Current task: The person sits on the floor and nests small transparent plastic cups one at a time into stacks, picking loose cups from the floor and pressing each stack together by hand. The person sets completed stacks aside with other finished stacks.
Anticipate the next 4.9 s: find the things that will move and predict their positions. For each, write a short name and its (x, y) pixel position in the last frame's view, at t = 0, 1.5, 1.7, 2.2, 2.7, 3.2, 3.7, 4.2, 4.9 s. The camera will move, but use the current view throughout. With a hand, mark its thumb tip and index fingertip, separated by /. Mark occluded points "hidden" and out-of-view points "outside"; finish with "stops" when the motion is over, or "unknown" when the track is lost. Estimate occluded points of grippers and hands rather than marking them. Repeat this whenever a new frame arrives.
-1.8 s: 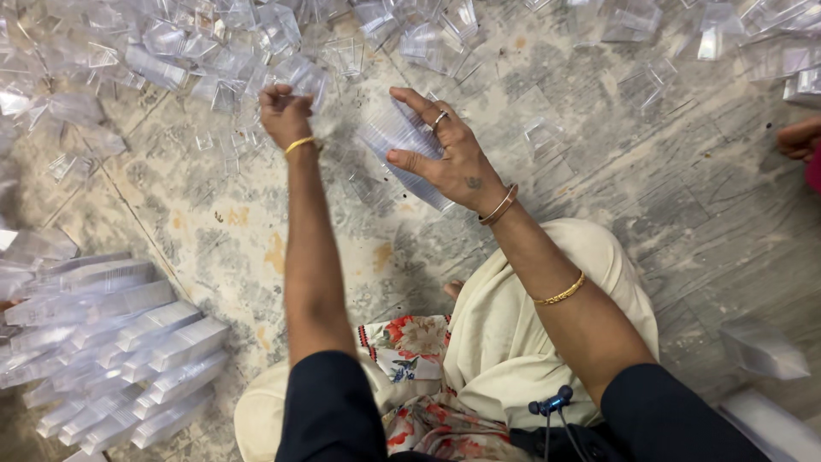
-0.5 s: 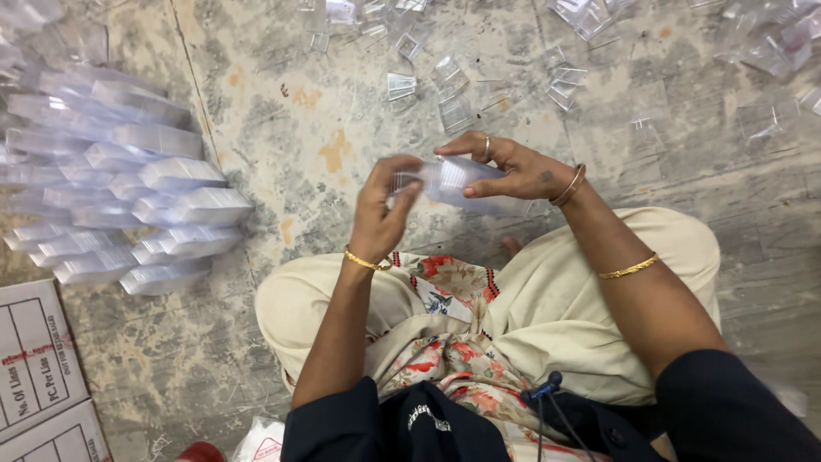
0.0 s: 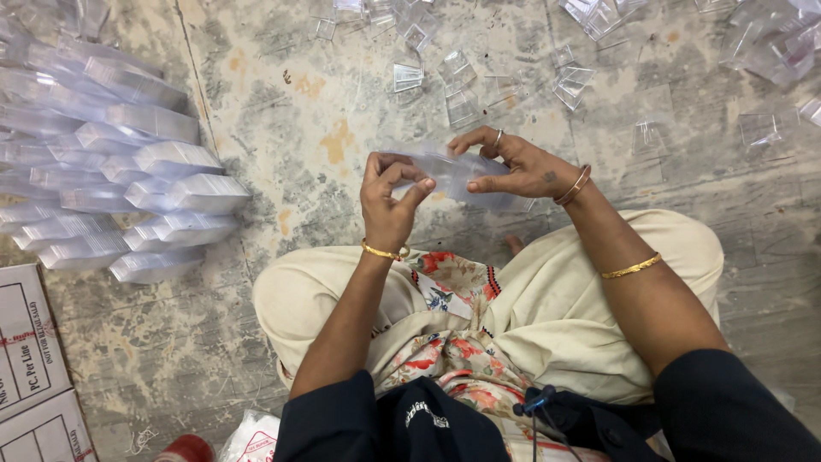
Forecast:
stack of clear plastic cups: (455, 177) (468, 166) (452, 160) (450, 168) (428, 146) (384, 139) (390, 143) (390, 143) (376, 137)
small clear plastic cup: hidden hidden hidden hidden hidden (498, 141) (482, 155) (468, 161) (511, 89)
left hand: (434, 183)/(425, 177) (444, 173)/(439, 150) (435, 164)/(428, 146) (455, 173)/(445, 170) (439, 165)/(407, 129) (401, 161)/(397, 112) (466, 180)/(464, 165) (448, 171)/(445, 159) (413, 160)/(421, 128)
right hand: (471, 192)/(458, 154) (478, 185)/(455, 144) (478, 180)/(461, 139) (474, 172)/(481, 147) (481, 157)/(482, 132) (494, 153)/(479, 98) (477, 189)/(471, 117) (476, 181)/(462, 145) (509, 106)/(535, 76)

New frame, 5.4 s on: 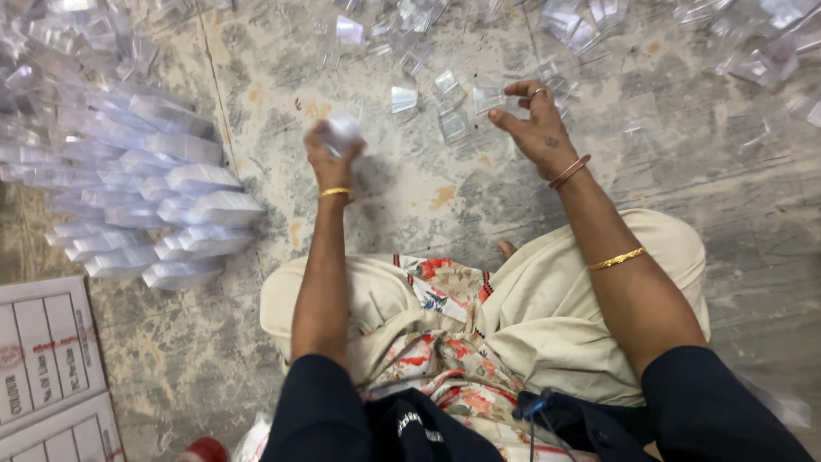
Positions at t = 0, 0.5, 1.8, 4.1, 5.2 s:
stack of clear plastic cups: (340, 133) (238, 182) hidden hidden hidden
small clear plastic cup: (495, 99) (494, 96) (521, 151) hidden hidden
left hand: (368, 140)/(332, 114) (257, 166)/(218, 202) (474, 238)/(465, 205) (390, 64)/(359, 15) (361, 130)/(315, 128)
right hand: (492, 114)/(508, 91) (498, 114)/(512, 91) (526, 154)/(545, 127) unknown

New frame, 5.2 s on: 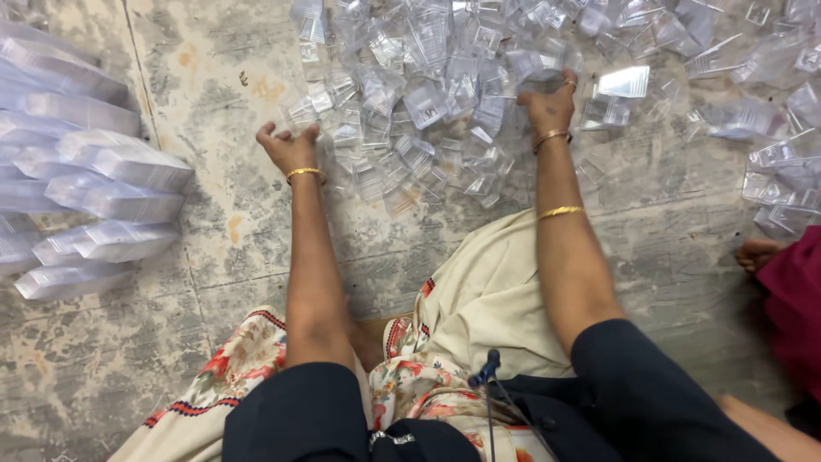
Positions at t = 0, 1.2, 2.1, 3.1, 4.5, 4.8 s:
tall stack of clear plastic cups: (541, 71) (512, 74) (533, 78) (516, 88) (469, 98) (458, 109)
small clear plastic cup: hidden hidden hidden (433, 92) (266, 143) (266, 134)
left hand: (314, 119)/(260, 109) (427, 132)/(423, 101) (461, 132)/(459, 92) (428, 131)/(444, 106) (261, 151)/(244, 139) (371, 132)/(338, 114)
right hand: (516, 87)/(564, 55) (495, 97)/(503, 45) (545, 55)/(545, 31) (512, 90)/(518, 46) (468, 108)/(463, 57) (456, 119)/(451, 64)

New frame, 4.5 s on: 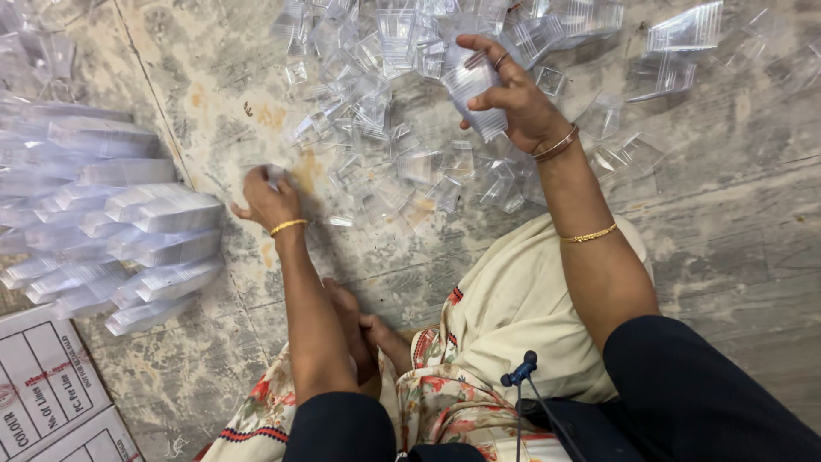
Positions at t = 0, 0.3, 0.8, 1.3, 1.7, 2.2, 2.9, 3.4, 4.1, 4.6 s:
tall stack of clear plastic cups: (475, 90) (459, 107) (434, 143) (441, 138) (441, 137) (428, 141) (412, 141) (365, 145) (270, 175) (254, 180)
short stack of clear plastic cups: hidden hidden hidden hidden hidden hidden hidden (458, 126) (462, 95) (457, 99)
left hand: (282, 173)/(263, 165) (384, 134)/(347, 122) (420, 171)/(404, 107) (424, 152)/(413, 130) (413, 150)/(403, 128) (419, 149)/(415, 135) (421, 153)/(411, 153) (384, 159)/(321, 139) (282, 158)/(253, 140) (305, 128)/(301, 123)
right hand: (473, 104)/(462, 41) (461, 119)/(449, 52) (440, 146)/(427, 102) (441, 143)/(431, 116) (441, 141)/(423, 113) (445, 139)/(433, 111) (443, 137)/(441, 113) (449, 136)/(444, 104) (454, 127)/(441, 79) (447, 138)/(432, 82)

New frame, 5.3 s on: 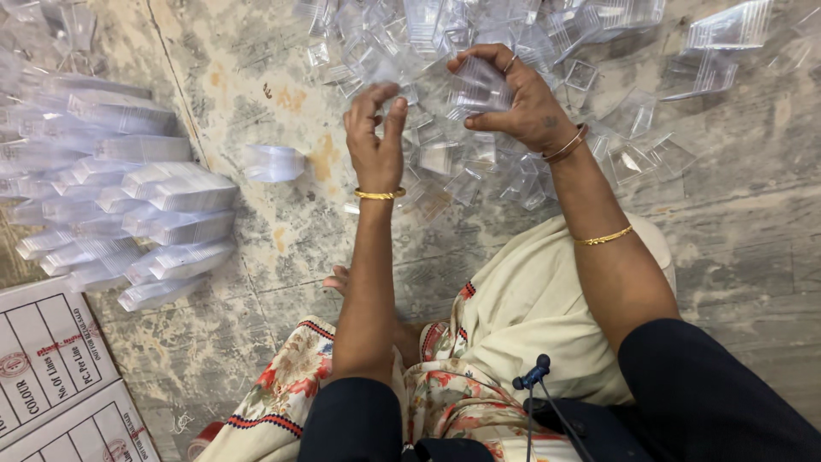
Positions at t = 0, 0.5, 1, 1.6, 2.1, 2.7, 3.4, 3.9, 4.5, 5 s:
tall stack of clear plastic cups: (273, 163) (273, 163) (273, 167) (342, 132) (406, 141) (273, 160) stops
short stack of clear plastic cups: (478, 90) (466, 112) (467, 109) (455, 109) (447, 144) hidden hidden hidden hidden hidden
short stack of clear plastic cups: hidden hidden hidden hidden hidden hidden (494, 71) (493, 62) (454, 82) (488, 65)
left hand: (403, 102)/(397, 90) (448, 146)/(447, 122) (289, 172)/(244, 164) (369, 157)/(318, 141) (435, 152)/(370, 135) (304, 162)/(269, 160) (464, 126)/(466, 70) (457, 100)/(454, 96) (440, 104)/(445, 91) (458, 130)/(449, 115)
right hand: (467, 129)/(460, 61) (466, 150)/(444, 76) (461, 149)/(447, 86) (448, 155)/(434, 81) (450, 182)/(412, 109) (495, 108)/(500, 74) (497, 83)/(489, 52) (506, 75)/(503, 34) (455, 125)/(466, 75) (472, 102)/(485, 37)

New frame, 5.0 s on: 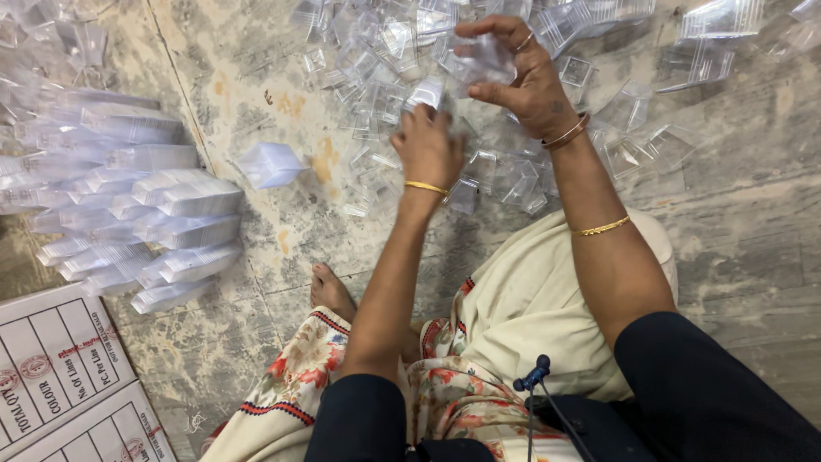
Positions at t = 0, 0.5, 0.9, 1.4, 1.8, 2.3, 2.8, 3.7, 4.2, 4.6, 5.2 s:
short stack of clear plastic cups: (480, 62) (463, 93) (432, 105) (465, 99) (435, 141) (457, 127) (496, 67) (445, 91) (446, 109) (442, 113) (447, 119)
left hand: (456, 127)/(446, 113) (433, 127)/(437, 109) (428, 136)/(418, 116) (304, 177)/(311, 152) (423, 173)/(431, 163) (437, 156)/(449, 148) (378, 87)/(395, 62) (448, 121)/(444, 104) (445, 137)/(437, 119) (447, 147)/(437, 126) (449, 154)/(437, 135)
right hand: (466, 99)/(475, 34) (453, 133)/(444, 62) (439, 145)/(437, 61) (448, 131)/(435, 68) (455, 149)/(418, 103) (472, 135)/(450, 98) (511, 42)/(503, 21) (444, 132)/(432, 60) (446, 145)/(423, 82) (446, 148)/(425, 91) (457, 148)/(428, 94)

